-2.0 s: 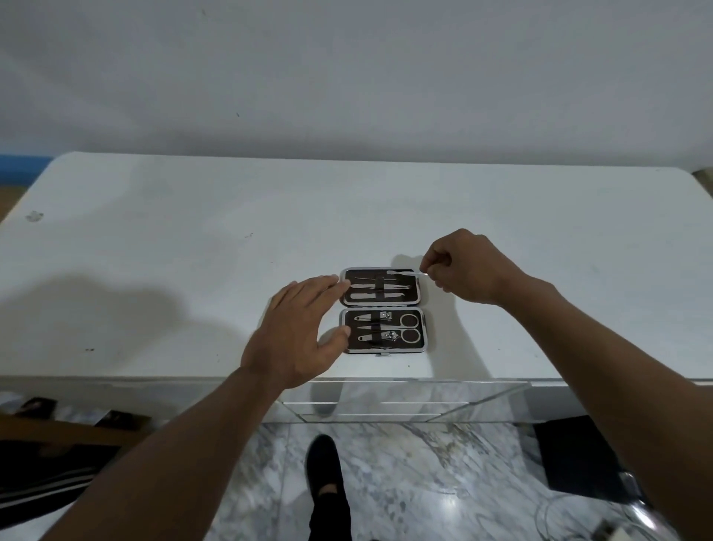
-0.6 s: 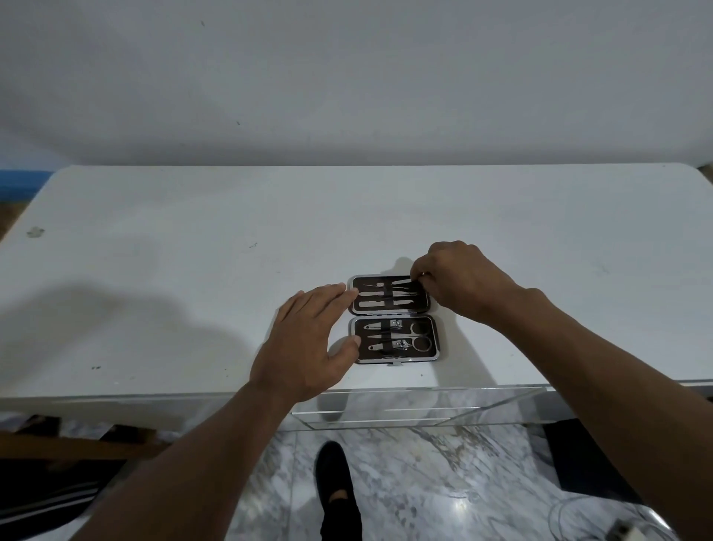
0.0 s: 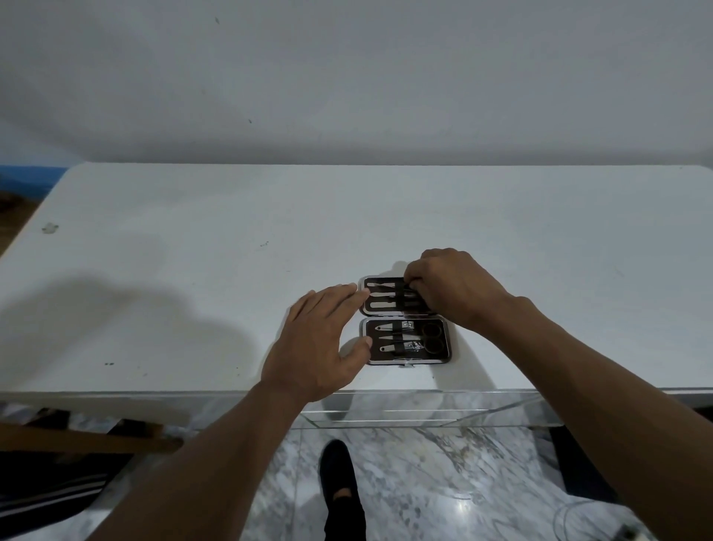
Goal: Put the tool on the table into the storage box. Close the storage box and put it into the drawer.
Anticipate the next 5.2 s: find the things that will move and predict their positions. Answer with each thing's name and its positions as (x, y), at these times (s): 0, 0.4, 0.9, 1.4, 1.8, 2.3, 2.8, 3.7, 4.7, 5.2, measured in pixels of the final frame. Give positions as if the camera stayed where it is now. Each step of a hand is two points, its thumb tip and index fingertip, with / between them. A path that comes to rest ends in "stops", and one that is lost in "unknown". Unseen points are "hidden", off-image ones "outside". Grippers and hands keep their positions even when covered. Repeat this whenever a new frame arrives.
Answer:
brown checkered manicure case: (405, 320) (405, 321) (404, 319) (403, 322) (403, 320) (399, 315) (401, 320) (400, 336) (401, 332) (403, 331)
left hand: (366, 337)/(363, 291) (364, 337)/(363, 290) (365, 335)/(363, 289) (365, 336)/(360, 288) (369, 330)/(359, 287) (365, 344)/(355, 297) (363, 342)/(360, 302) (368, 357)/(360, 328) (369, 353)/(374, 356) (368, 351)/(362, 318)
right hand: (421, 276)/(410, 283) (425, 276)/(415, 284) (444, 268)/(436, 270) (437, 313)/(437, 301) (457, 339)/(431, 318) (449, 329)/(434, 293) (443, 317)/(438, 307) (441, 352)/(444, 338) (446, 347)/(441, 335) (442, 354)/(450, 323)

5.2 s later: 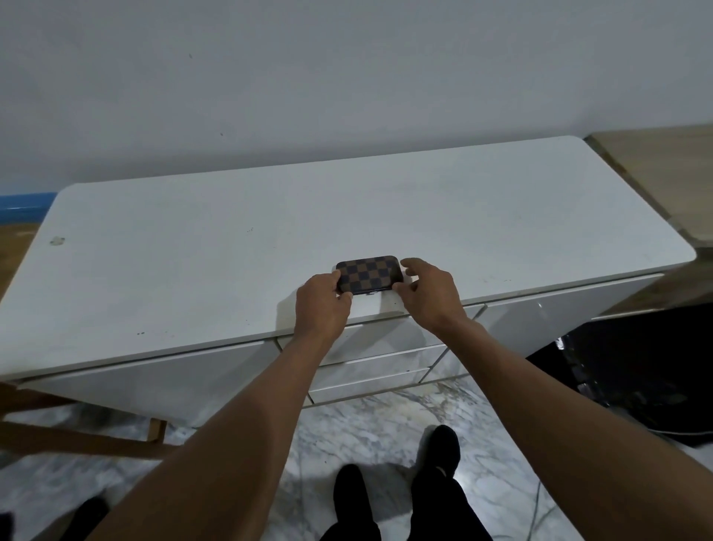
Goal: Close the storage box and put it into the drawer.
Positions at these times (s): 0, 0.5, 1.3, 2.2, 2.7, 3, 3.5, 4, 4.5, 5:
brown checkered manicure case: (369, 274) (369, 276) (369, 276) (369, 276) (369, 276) (369, 276) (369, 276) (365, 277) (382, 326) (392, 395)
white drawer: (377, 337) (377, 337) (383, 347) (416, 466) stops
left hand: (345, 290)/(337, 269) (366, 380)/(366, 358) (372, 392)/(357, 330) outside/(378, 470) outside/(378, 471) (395, 484)/(372, 436) (329, 306)/(312, 275) stops
right hand: (398, 283)/(402, 263) (409, 360)/(409, 332) (405, 370)/(399, 319) (457, 528)/(443, 448) (457, 526)/(443, 453) (452, 466)/(447, 445) (386, 307)/(381, 282) (365, 298)/(365, 260) (381, 352)/(386, 313) (392, 419)/(389, 375)

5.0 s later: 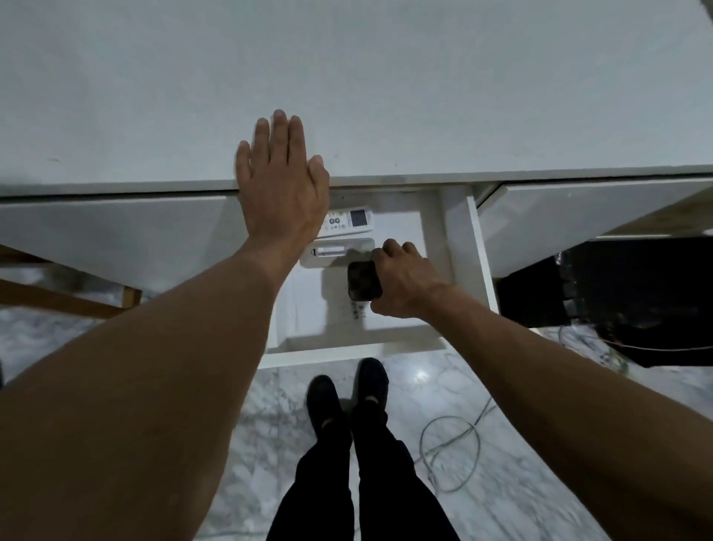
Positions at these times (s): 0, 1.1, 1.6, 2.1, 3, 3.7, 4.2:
white drawer: (384, 348) (384, 348) (384, 348) (391, 351) (378, 254) (373, 217) (375, 217)
left hand: (310, 157)/(289, 121) (308, 159)/(289, 123) (356, 253)/(340, 215) (387, 412)/(357, 352) (370, 288)/(345, 234) (365, 241)/(338, 189) (373, 241)/(342, 189)
right hand: (373, 303)/(376, 259) (372, 295)/(374, 262) (407, 281)/(413, 248) (425, 385)/(434, 334) (421, 299)/(429, 229) (411, 248)/(417, 186) (411, 251)/(420, 182)

